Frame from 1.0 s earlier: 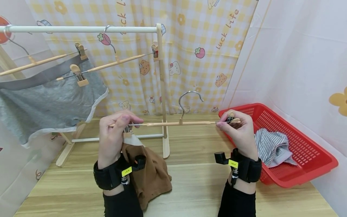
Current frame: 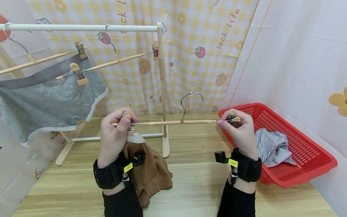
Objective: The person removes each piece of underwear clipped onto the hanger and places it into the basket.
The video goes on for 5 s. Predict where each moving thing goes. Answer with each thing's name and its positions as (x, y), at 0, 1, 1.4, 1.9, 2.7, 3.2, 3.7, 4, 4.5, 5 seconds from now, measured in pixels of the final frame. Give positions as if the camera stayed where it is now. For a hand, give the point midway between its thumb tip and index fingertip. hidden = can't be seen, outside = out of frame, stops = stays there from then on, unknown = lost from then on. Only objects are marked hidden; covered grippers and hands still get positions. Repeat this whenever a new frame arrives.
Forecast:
left hand: (131, 120) (127, 118) (124, 120) (124, 120) (127, 119) stops

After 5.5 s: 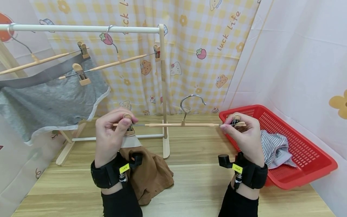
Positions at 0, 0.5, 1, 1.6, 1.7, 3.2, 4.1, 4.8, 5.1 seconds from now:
wooden clip hanger: (183, 125) (182, 124) (181, 122) (180, 123) (180, 122) (180, 123) (178, 122) (173, 121) (169, 119)
left hand: (131, 120) (129, 120) (131, 118) (132, 119) (132, 120) (133, 118) (128, 116) (120, 116) (116, 116)
right hand: (223, 126) (222, 125) (220, 123) (219, 122) (219, 122) (220, 123) (217, 123) (212, 119) (205, 123)

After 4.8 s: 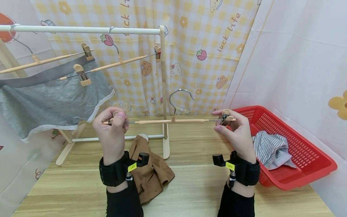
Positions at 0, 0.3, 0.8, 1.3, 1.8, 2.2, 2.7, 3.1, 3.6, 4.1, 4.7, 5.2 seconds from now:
brown underwear: (149, 171) (149, 171) (149, 171) (149, 171) (146, 178) (147, 175) (154, 169) (166, 157) (180, 147) (195, 135) (222, 107) (254, 108)
right hand: (212, 120) (205, 123) (166, 136) (142, 153) (135, 164) (141, 168) (152, 155) (166, 143) (183, 133) (201, 121) (237, 109) (264, 115)

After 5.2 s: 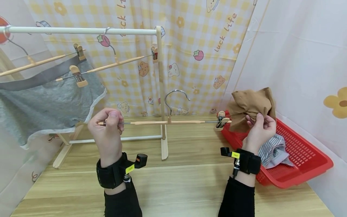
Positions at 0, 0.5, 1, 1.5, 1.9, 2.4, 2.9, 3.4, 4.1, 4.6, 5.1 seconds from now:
wooden clip hanger: (169, 122) (169, 122) (168, 122) (169, 122) (168, 121) (168, 122) (169, 123) (172, 123) (180, 123) (178, 122) (173, 122)
brown underwear: (251, 107) (257, 112) (268, 139) stops
left hand: (116, 115) (116, 116) (115, 116) (115, 116) (115, 116) (114, 116) (116, 116) (126, 117) (135, 126) (133, 125) (121, 120)
right hand: (261, 114) (260, 115) (256, 110) (236, 109) (222, 116) (222, 118) (218, 117) (220, 116) (228, 113) (227, 114) (221, 113)

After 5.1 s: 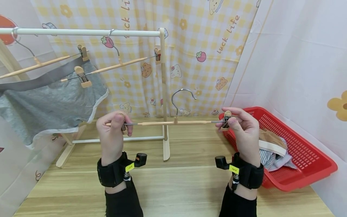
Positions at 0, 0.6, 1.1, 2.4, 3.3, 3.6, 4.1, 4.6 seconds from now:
wooden clip hanger: (176, 122) (152, 106) (142, 101) (120, 93) (147, 70) (151, 66) (151, 64) (150, 63)
left hand: (124, 120) (100, 116) (90, 116) (65, 136) (116, 99) (127, 95) (131, 94) (135, 94)
right hand: (224, 114) (230, 114) (231, 114) (232, 114) (227, 114) (223, 113) stops

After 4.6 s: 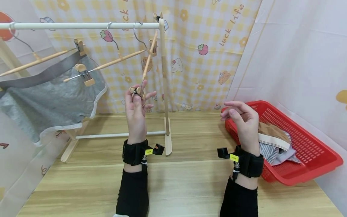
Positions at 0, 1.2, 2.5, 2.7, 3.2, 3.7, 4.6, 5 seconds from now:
wooden clip hanger: (150, 57) (146, 59) (141, 61) stops
left hand: (135, 90) (134, 87) (107, 92) (107, 92) (107, 92) (99, 92) (79, 104) (76, 113)
right hand: (226, 108) (225, 108) (226, 108) (225, 109) (227, 108) (226, 108) (203, 104) (159, 82)

